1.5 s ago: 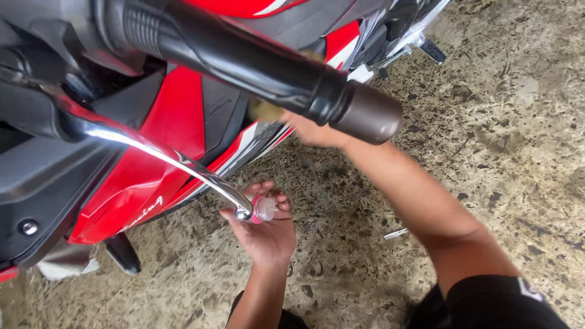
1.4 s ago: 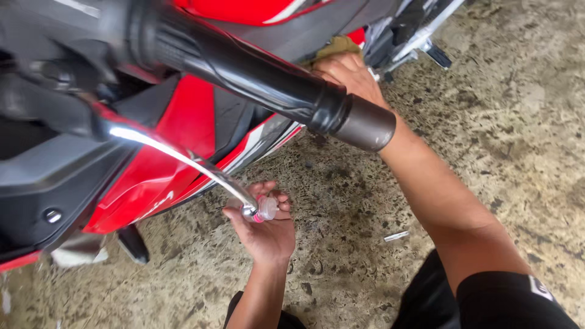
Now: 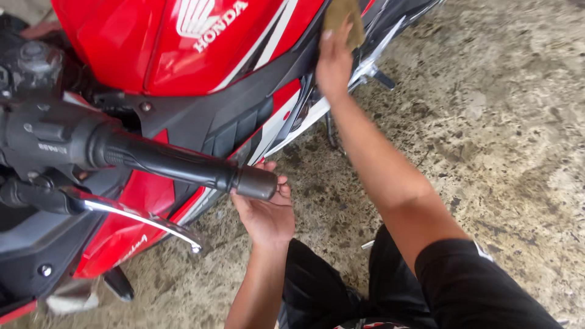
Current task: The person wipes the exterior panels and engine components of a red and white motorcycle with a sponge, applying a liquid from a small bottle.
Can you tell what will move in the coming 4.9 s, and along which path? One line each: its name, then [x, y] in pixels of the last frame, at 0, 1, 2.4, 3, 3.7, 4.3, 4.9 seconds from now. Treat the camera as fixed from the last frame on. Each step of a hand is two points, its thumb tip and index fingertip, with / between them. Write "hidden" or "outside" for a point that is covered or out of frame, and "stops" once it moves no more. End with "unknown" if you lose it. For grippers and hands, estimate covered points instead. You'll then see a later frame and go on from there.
olive-yellow sponge cloth: [343, 20] [340, 15] outside [271, 52] [150, 39] [165, 52] outside
small clear bottle with pink ring: hidden [269, 133] [263, 133] [241, 154] [231, 156] [219, 158] [269, 119]
left hand: [232, 186]/[255, 168] [242, 130]/[270, 118] [235, 138]/[266, 116] [213, 163]/[237, 133] [198, 182]/[217, 145] [213, 172]/[211, 143] [248, 135]/[259, 106]
right hand: [327, 40]/[339, 27] [326, 44]/[322, 47] [288, 34]/[311, 2] [244, 101]/[239, 87] [170, 108]/[144, 92] [191, 102]/[148, 90] [319, 9]/outside

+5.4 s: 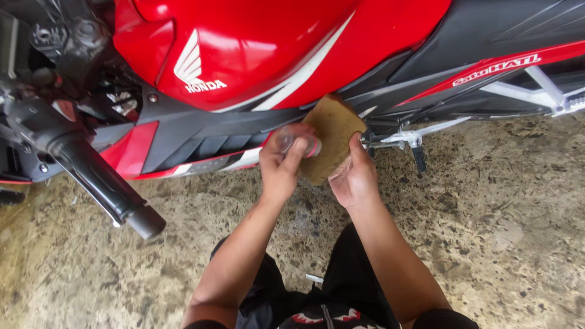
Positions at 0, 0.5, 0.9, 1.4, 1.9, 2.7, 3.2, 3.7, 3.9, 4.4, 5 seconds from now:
olive-yellow sponge cloth: [331, 137] [342, 139] [353, 82] [294, 97] [285, 108] [263, 125] [388, 96] [331, 125] [429, 84] [341, 132] [385, 123]
small clear bottle with pink ring: [300, 144] [309, 128] [263, 118] [179, 115] [179, 115] [169, 149] [303, 138] [291, 122] [270, 130] [261, 129] [286, 123]
left hand: [303, 142]/[304, 130] [323, 131]/[318, 122] [285, 132]/[254, 99] [184, 130]/[169, 97] [174, 130]/[167, 101] [171, 161]/[160, 136] [307, 148]/[300, 122] [285, 128]/[283, 106] [268, 142]/[264, 117] [257, 141]/[256, 120] [280, 131]/[281, 112]
right hand: [357, 134]/[335, 121] [365, 138]/[338, 125] [326, 120]/[348, 88] [295, 101]/[315, 62] [290, 122]/[301, 95] [262, 147]/[256, 136] [381, 110]/[413, 95] [318, 133]/[335, 115] [379, 111]/[415, 103] [335, 137]/[330, 126] [310, 161]/[306, 152]

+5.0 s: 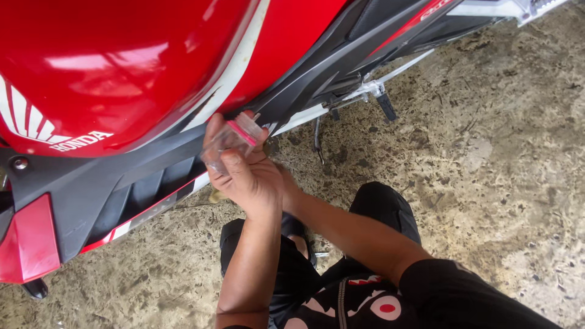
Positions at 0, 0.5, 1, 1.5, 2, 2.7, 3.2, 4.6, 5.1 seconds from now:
olive-yellow sponge cloth: [344, 88] [378, 67] [335, 93] [369, 87] [366, 77] [464, 5] [478, 98] outside outside
small clear bottle with pink ring: [232, 143] [259, 137] [284, 121] [295, 123] [308, 116] [350, 135] [451, 117] outside outside
left hand: [227, 159]/[219, 128] [253, 151]/[248, 119] [275, 131]/[275, 104] [288, 130]/[289, 105] [302, 121]/[303, 97] [348, 142]/[343, 115] [460, 113]/[455, 105] outside outside
right hand: [274, 158]/[266, 149] [350, 105]/[345, 98] [331, 104]/[332, 93] [360, 91]/[358, 80] [361, 87]/[364, 71] [420, 43]/[426, 27] [497, 128]/[477, 105] outside outside

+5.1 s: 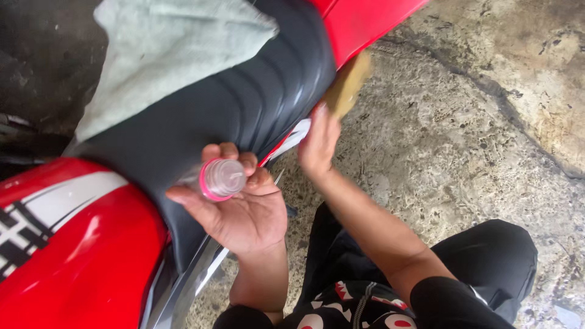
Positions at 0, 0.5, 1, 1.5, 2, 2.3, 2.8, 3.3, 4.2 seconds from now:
olive-yellow sponge cloth: [347, 85] outside outside outside outside outside outside outside outside
small clear bottle with pink ring: [214, 180] [254, 160] [254, 136] [278, 119] [263, 91] [270, 91] [273, 99] [278, 99] [121, 127]
left hand: [168, 196]/[220, 156] [210, 182]/[251, 139] [217, 163]/[247, 111] [246, 143]/[267, 98] [228, 107]/[250, 65] [240, 113]/[250, 71] [245, 122]/[256, 75] [247, 110]/[266, 71] [90, 166]/[97, 94]
right hand: [322, 108]/[309, 114] [379, 31]/outside outside [377, 48]/[364, 27] outside outside outside [434, 1]/outside outside

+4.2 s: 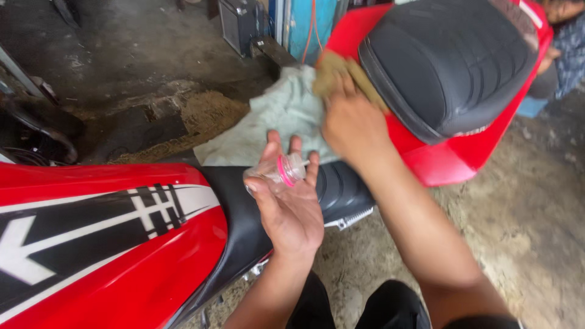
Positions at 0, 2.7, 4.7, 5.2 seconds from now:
small clear bottle with pink ring: [277, 172] [424, 155] [479, 147] [469, 142]
left hand: [248, 185]/[271, 146] [419, 156]/[427, 145] [470, 148]/[483, 135] [455, 140]/[477, 139]
right hand: [331, 105]/[337, 83] [495, 111]/[480, 117] unknown

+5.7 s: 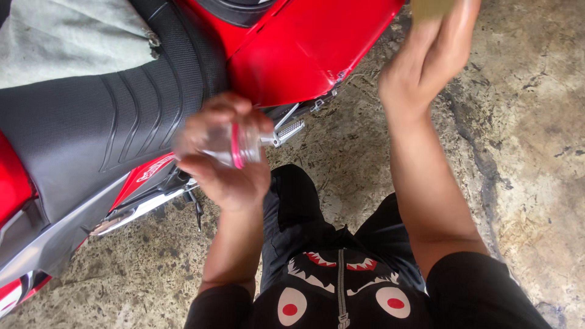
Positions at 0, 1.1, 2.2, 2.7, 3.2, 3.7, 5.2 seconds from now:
olive-yellow sponge cloth: [431, 9] [383, 70] outside hidden hidden hidden outside
small clear bottle with pink ring: [224, 143] [267, 132] hidden hidden hidden hidden hidden
left hand: [190, 164]/[237, 126] [248, 133]/[264, 122] unknown
right hand: outside [382, 71]/[389, 69] unknown

